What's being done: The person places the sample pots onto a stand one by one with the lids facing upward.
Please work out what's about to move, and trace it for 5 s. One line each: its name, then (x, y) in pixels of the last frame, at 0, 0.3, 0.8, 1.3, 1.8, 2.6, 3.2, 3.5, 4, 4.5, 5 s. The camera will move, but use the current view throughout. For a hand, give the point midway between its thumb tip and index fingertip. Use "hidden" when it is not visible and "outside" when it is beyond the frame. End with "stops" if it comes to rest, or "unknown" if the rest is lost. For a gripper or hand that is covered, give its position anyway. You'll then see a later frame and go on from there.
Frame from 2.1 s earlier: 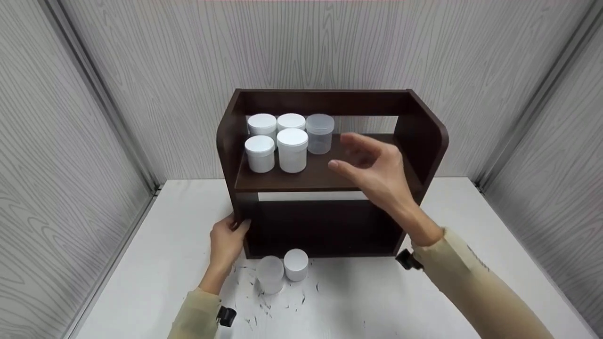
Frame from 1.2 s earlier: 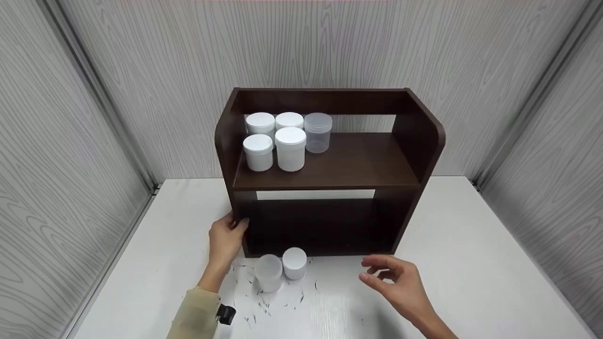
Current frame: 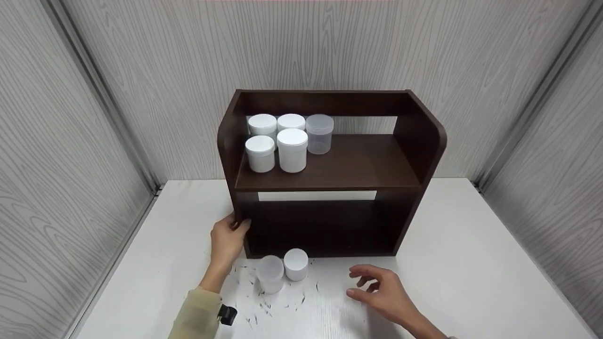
small white sample pot: (296, 264) (296, 264) (296, 264) (296, 263) (295, 264) (312, 273) (315, 275) (321, 278) (323, 278) (324, 280) (329, 276)
right hand: (343, 276) (328, 271) (303, 259) (295, 254) (293, 254) (308, 263) (311, 267) (316, 270) (319, 271) (320, 271) (324, 268)

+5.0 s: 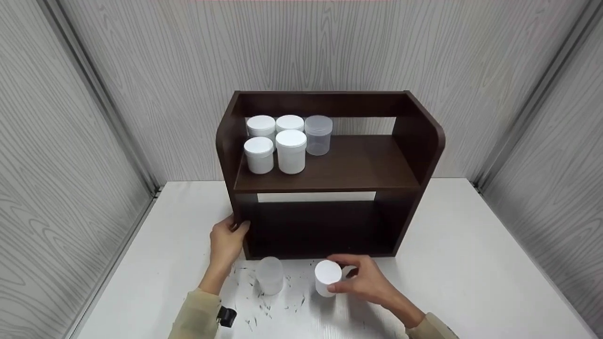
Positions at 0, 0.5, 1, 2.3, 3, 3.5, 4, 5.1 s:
small white sample pot: (328, 278) (336, 269) (337, 255) (332, 166) (326, 156) (322, 155) stops
right hand: (323, 269) (332, 260) (334, 246) (328, 152) (321, 142) (318, 141) (317, 141) (325, 142)

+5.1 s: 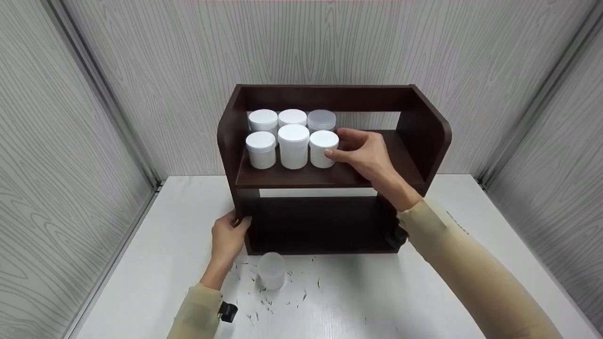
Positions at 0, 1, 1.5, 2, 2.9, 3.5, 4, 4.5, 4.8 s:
right hand: (328, 137) (353, 217) (365, 237) (356, 247) (306, 265) (276, 260) (269, 260) (272, 261) (276, 264)

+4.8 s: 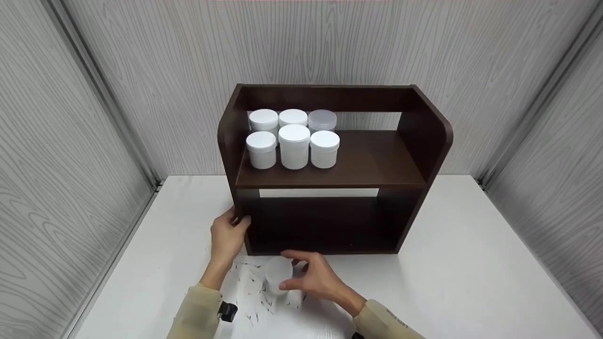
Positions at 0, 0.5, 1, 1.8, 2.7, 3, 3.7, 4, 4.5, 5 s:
translucent plastic sample pot: (278, 275) (280, 276) (281, 277) (297, 278) (330, 260) (337, 249) (356, 204) (362, 179) (360, 153) (357, 142)
right hand: (276, 264) (276, 265) (277, 267) (294, 266) (327, 249) (335, 239) (356, 191) (361, 165) (358, 136) (354, 124)

